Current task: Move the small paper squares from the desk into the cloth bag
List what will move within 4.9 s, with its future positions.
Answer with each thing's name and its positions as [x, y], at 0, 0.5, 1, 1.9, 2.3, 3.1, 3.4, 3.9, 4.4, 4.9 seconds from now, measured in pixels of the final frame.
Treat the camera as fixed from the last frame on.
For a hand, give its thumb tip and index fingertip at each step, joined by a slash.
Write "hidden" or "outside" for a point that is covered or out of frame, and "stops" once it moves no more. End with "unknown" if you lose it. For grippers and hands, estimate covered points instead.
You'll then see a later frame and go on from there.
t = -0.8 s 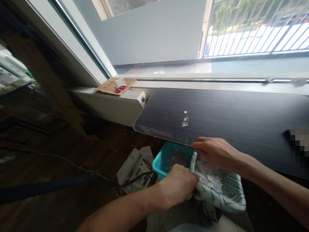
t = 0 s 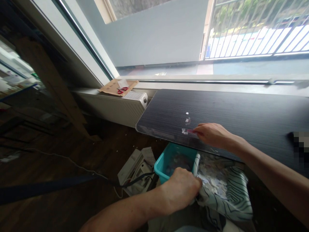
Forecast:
pink transparent protractor: [193, 131] [189, 146] [190, 134] [194, 135] [194, 135] [205, 126] stops
right hand: [197, 132]/[194, 135] [194, 143]/[189, 146] [196, 135]/[191, 138] [199, 137]/[199, 141] [200, 135]/[199, 138] [186, 140]/[187, 143] [186, 141]/[186, 144] [190, 136]/[190, 138] [203, 130]/[203, 132] [208, 127]/[208, 121]

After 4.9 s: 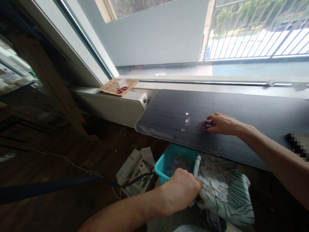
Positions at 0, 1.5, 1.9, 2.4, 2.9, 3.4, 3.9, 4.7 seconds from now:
teal plastic basket: [176, 164] [173, 162] [172, 162] [173, 162] [173, 162] [172, 162] [172, 163] [170, 161]
basket lined with patterned cloth bag: [223, 188] [218, 184] [217, 182] [217, 182] [216, 181] [216, 181] [216, 182] [210, 179]
pink transparent protractor: [206, 126] [189, 130] [186, 137] [185, 141] [192, 119] [190, 132] [188, 131] [191, 110]
small paper square: [186, 121] [186, 121] [186, 121] [186, 121] [186, 121] [183, 135] [182, 136] hidden
small paper square: [183, 130] [183, 132] [182, 138] hidden hidden hidden hidden hidden
left hand: [194, 191]/[193, 191] [190, 188]/[190, 187] [190, 186]/[190, 186] [190, 186]/[190, 186] [189, 185]/[189, 185] [190, 185]/[189, 186] [190, 186]/[189, 186] [187, 186]/[186, 183]
right hand: [208, 128]/[207, 122] [193, 128]/[187, 128] [191, 137]/[184, 137] [191, 138]/[185, 139] [194, 124]/[189, 123] [194, 131]/[188, 132] [196, 132]/[190, 132] [194, 111]/[188, 112]

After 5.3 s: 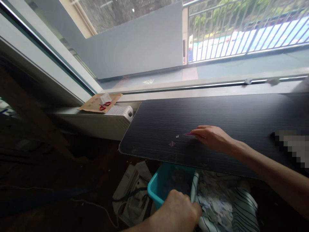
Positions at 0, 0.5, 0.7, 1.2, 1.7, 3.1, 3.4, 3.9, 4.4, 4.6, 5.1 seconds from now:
teal plastic basket: [172, 184] [170, 184] [170, 184] [163, 186] [161, 184] [111, 170] [131, 131] [136, 125] stops
basket lined with patterned cloth bag: [224, 204] [219, 201] [220, 200] [213, 201] [208, 200] [170, 163] [172, 133] [176, 126] [175, 124] [178, 122] [199, 106]
pink transparent protractor: [191, 135] [185, 143] [196, 163] [179, 138] [174, 149] [207, 132] [207, 128] [211, 129] [215, 130] stops
small white paper square: [177, 137] [178, 142] [178, 142] [178, 142] [176, 151] hidden hidden hidden hidden hidden hidden
left hand: [193, 221]/[191, 217] [195, 218]/[190, 211] [195, 220]/[189, 211] [189, 222]/[184, 212] [185, 213]/[181, 208] [140, 192]/[137, 191] [151, 148]/[151, 148] [158, 144]/[159, 133] [149, 144]/[149, 140] [148, 144]/[148, 143] [149, 140]/[149, 140]
right hand: [196, 134]/[189, 134] [193, 142]/[186, 145] [207, 165]/[194, 166] [184, 138]/[179, 139] [180, 149]/[175, 150] [210, 132]/[205, 128] [212, 128]/[210, 128] [212, 125]/[210, 121] [185, 143]/[184, 140] [188, 138]/[191, 138] [220, 120]/[222, 121]

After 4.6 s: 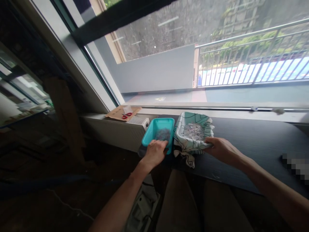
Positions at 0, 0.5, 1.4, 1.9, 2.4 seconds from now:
basket lined with patterned cloth bag: [194, 133] [212, 122] hidden hidden [276, 118]
left hand: [167, 149]/[166, 148] [167, 146]/[167, 146] [167, 142]/[167, 141] [168, 142]/[167, 141] [157, 145]/[158, 140]
right hand: [203, 147]/[205, 148] [230, 135]/[232, 136] unknown

